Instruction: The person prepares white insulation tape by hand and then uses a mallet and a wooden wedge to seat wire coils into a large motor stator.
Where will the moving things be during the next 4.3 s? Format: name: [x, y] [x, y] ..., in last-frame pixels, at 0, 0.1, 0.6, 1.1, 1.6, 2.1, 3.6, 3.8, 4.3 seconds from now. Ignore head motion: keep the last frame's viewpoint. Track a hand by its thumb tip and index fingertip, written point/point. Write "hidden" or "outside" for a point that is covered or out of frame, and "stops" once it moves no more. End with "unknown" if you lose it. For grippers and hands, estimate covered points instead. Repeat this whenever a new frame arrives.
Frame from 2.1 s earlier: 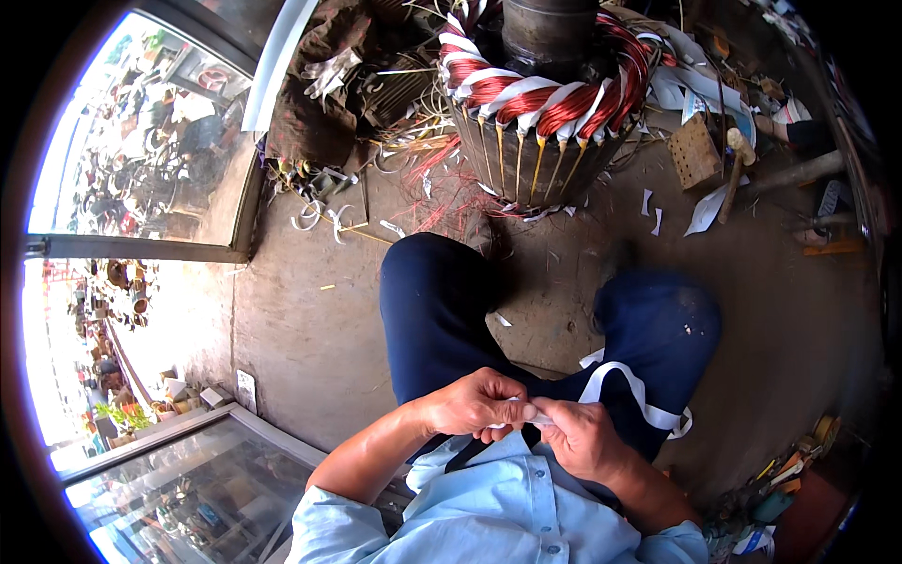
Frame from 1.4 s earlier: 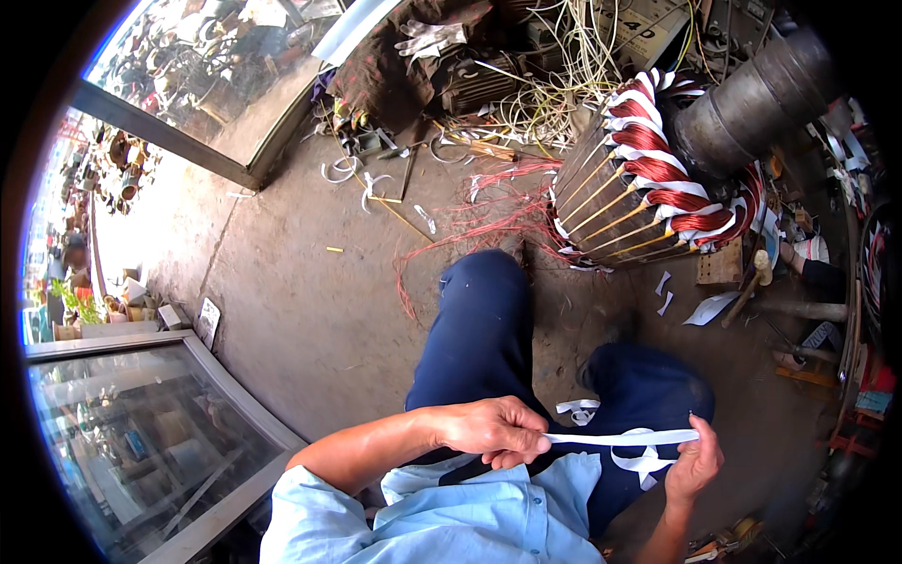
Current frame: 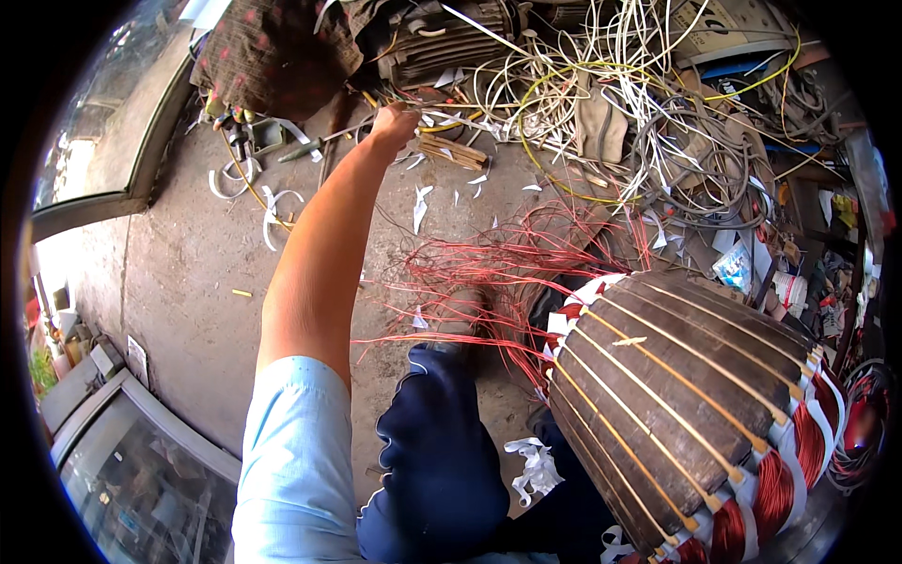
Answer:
long white insulation tape: [616, 541] [611, 545] [613, 545] [600, 551] [653, 503] outside outside stops
left hand: [415, 113]/[414, 113] [422, 109]/[424, 109] [423, 100]/[424, 103] [344, 44]/[364, 43] outside outside outside outside outside
right hand: [676, 523]/[674, 517] [675, 525]/[673, 520] [677, 524]/[677, 517] [671, 521]/[674, 511] [658, 527]/[667, 515] outside outside outside outside

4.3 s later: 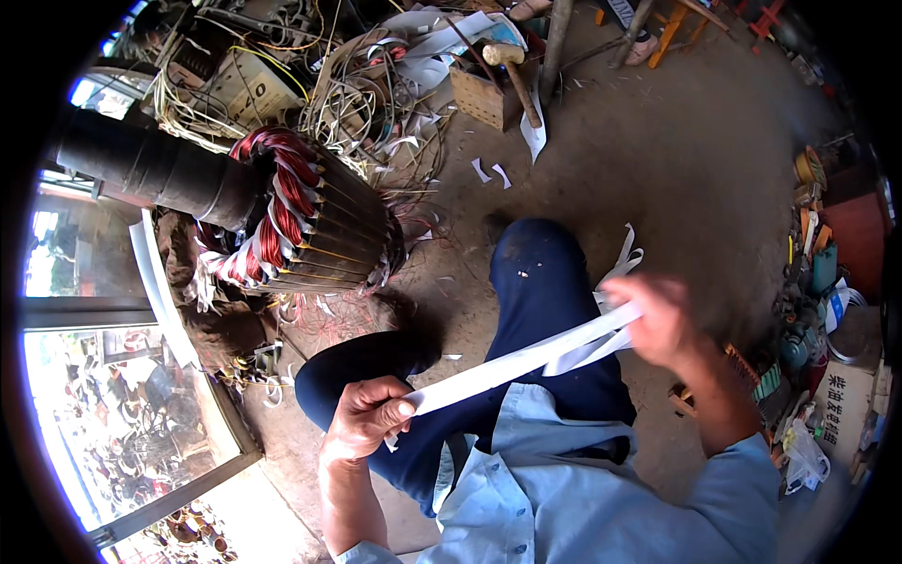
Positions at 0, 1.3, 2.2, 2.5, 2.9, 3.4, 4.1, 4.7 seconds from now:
long white insulation tape: [550, 351] [566, 362] [572, 229] [575, 225] [575, 224] [565, 211] [574, 214] [572, 214]
wooden-handled mallet: [514, 75] [514, 75] [530, 86] [555, 171] [519, 159] stops
left hand: [412, 407]/[414, 411] [507, 342]/[499, 342] [491, 308]/[499, 296] [492, 305]/[500, 294] [493, 302]/[503, 293] [493, 290]/[499, 275] [493, 305]/[502, 282] [497, 303]/[502, 297]
right hand: [621, 300]/[611, 286] [590, 217]/[587, 189] [542, 160]/[551, 166] [555, 225]/[566, 231] [523, 139]/[537, 129] [490, 104]/[494, 114] [524, 86]/[530, 91] [529, 164]/[532, 166]

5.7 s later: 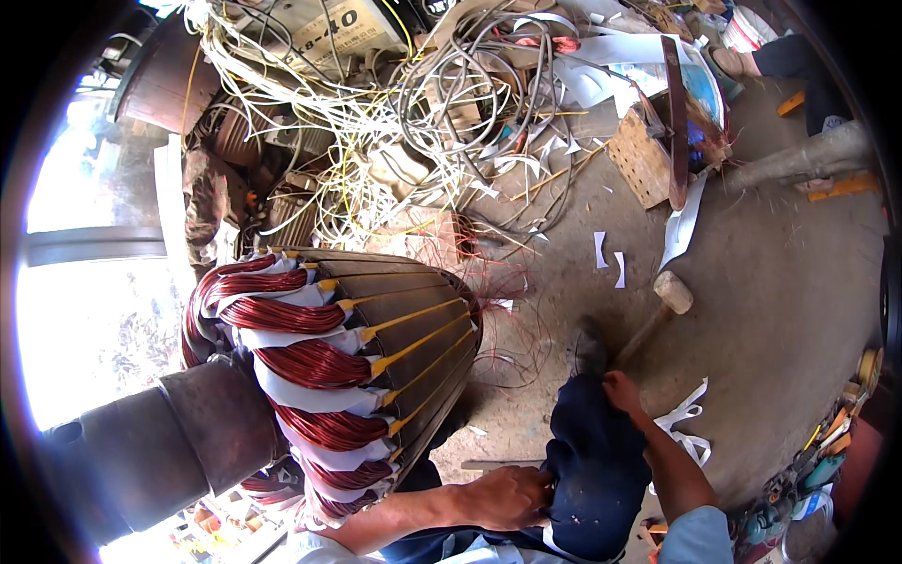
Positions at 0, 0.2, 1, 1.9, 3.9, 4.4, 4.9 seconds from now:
long white insulation tape: [682, 423] [681, 428] [672, 455] [639, 436] hidden [636, 401] outside
thin copper wire strand: hidden hidden hidden hidden hidden [536, 240] [606, 377]
left hand: [548, 518]/[545, 502] [545, 521]/[539, 507] [530, 527]/[524, 512] [521, 530]/[526, 517] unknown
right hand: [602, 384]/[605, 375] [600, 390]/[604, 381] [607, 396]/[609, 390] [551, 251]/[549, 246] [537, 223]/[539, 222] [538, 235]/[538, 235] [603, 441]/[602, 440]

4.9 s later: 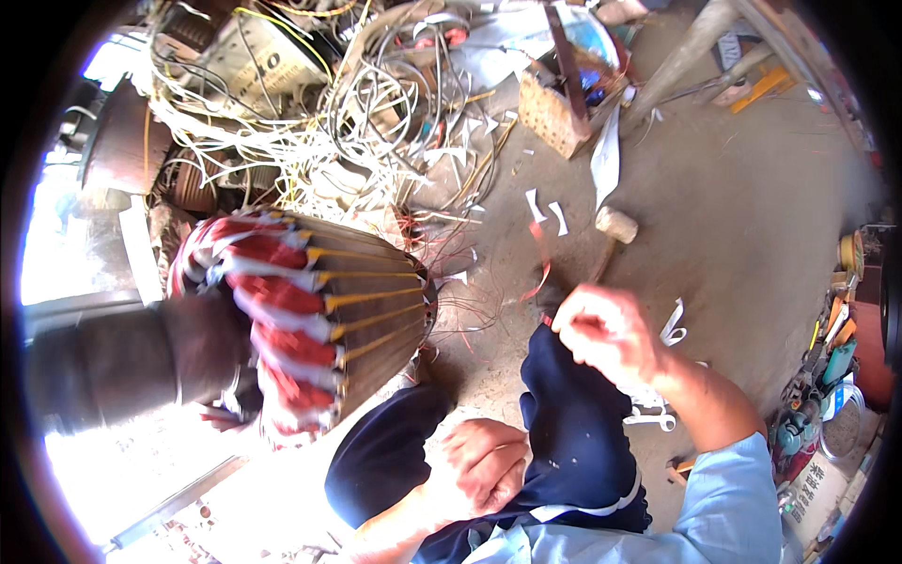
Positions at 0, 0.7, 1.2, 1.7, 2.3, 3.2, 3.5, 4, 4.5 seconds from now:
long white insulation tape: [599, 509] [684, 523] [674, 528] [687, 505] [681, 497] [581, 539] [563, 558] [577, 511] hidden
thin copper wire strand: [541, 268] outside [447, 563] [384, 553] hidden hidden [563, 474] hidden hidden
left hand: [516, 462]/[526, 455] [446, 555]/outside outside [360, 557]/[362, 554] outside [533, 552]/[534, 545] [530, 558]/[527, 548] [556, 517]/[546, 501] [553, 519]/[543, 509]
right hand: [563, 332]/[562, 332] outside outside [567, 544]/[562, 537] outside [659, 506]/[648, 502] [614, 490]/[603, 475] [531, 479]/[509, 452] [563, 526]/[543, 514]

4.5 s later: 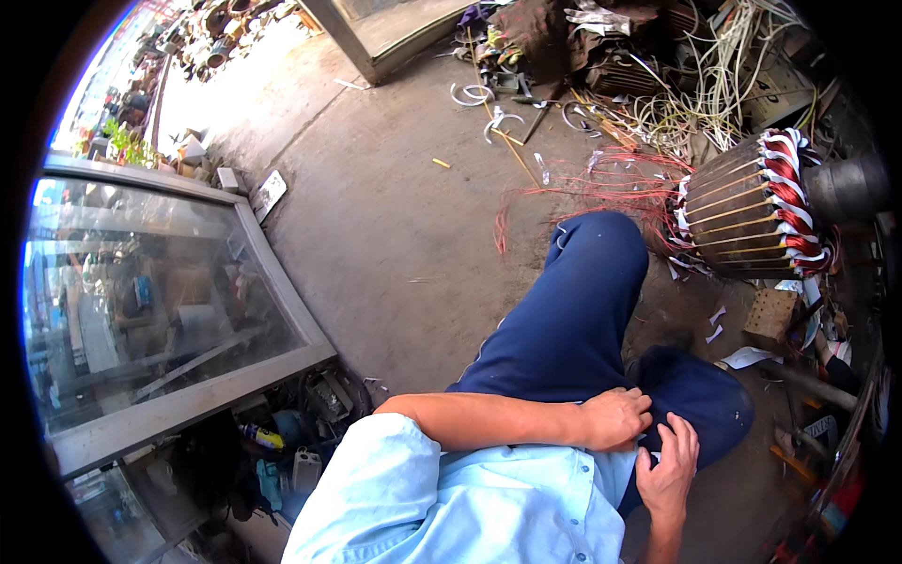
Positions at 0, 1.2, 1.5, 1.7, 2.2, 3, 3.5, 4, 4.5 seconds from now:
long white insulation tape: hidden [723, 495] [723, 491] [730, 493] [710, 500] [688, 432] [719, 476] [626, 458] [630, 466]
left hand: [630, 441]/[638, 426] [645, 473]/[674, 439] [642, 452]/[644, 443] [645, 478]/[667, 442] [653, 452]/[660, 432] [691, 378]/[688, 386] [750, 391]/[755, 388] [726, 426]/[753, 388] [694, 412]/[715, 405]
right hand: [648, 450]/[662, 427] [677, 447]/[684, 444] [670, 446]/[681, 444] [677, 438]/[686, 432] [673, 432]/[695, 424] [671, 446]/[684, 440] [681, 508]/[688, 505] [609, 492]/[626, 497] [559, 457]/[557, 457]

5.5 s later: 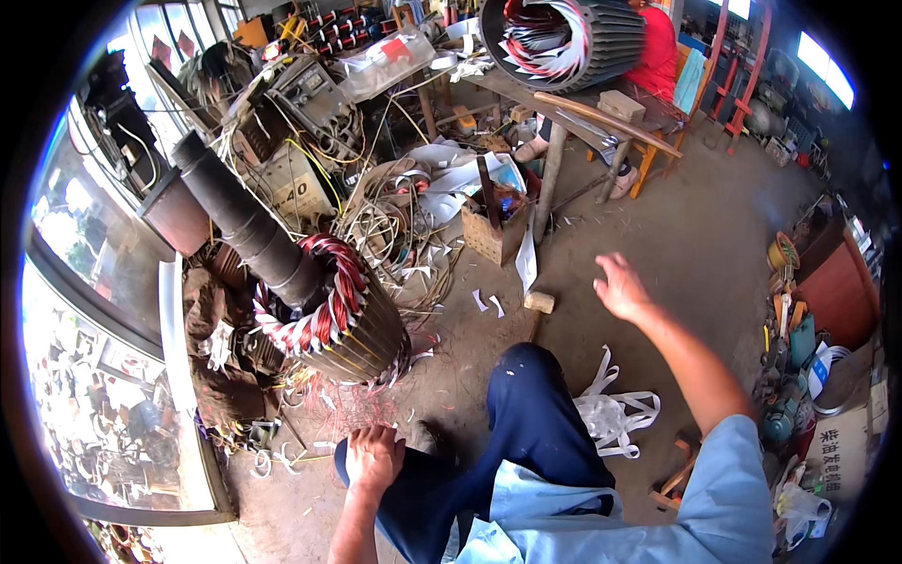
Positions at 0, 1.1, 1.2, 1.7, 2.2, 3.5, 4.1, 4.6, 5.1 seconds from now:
slim steel tool: [585, 127] [585, 127] [583, 124] [589, 128] [585, 179] [484, 326] [511, 372] [623, 325] [694, 325]
left hand: [401, 443]/[393, 436] [420, 409]/[412, 410] [422, 410]/[414, 410] [417, 417]/[409, 418] [406, 427]/[400, 427] [372, 444]/[374, 427] [408, 461]/[402, 461] [467, 358]/[464, 369] [429, 408]/[426, 410]
right hand: [597, 282]/[599, 259] [619, 131]/[620, 130] [614, 136]/[617, 136] [605, 160]/[603, 150] [572, 217]/[578, 206] [508, 354]/[508, 349] [531, 401]/[537, 396] [628, 364]/[625, 362] [710, 377]/[708, 385]

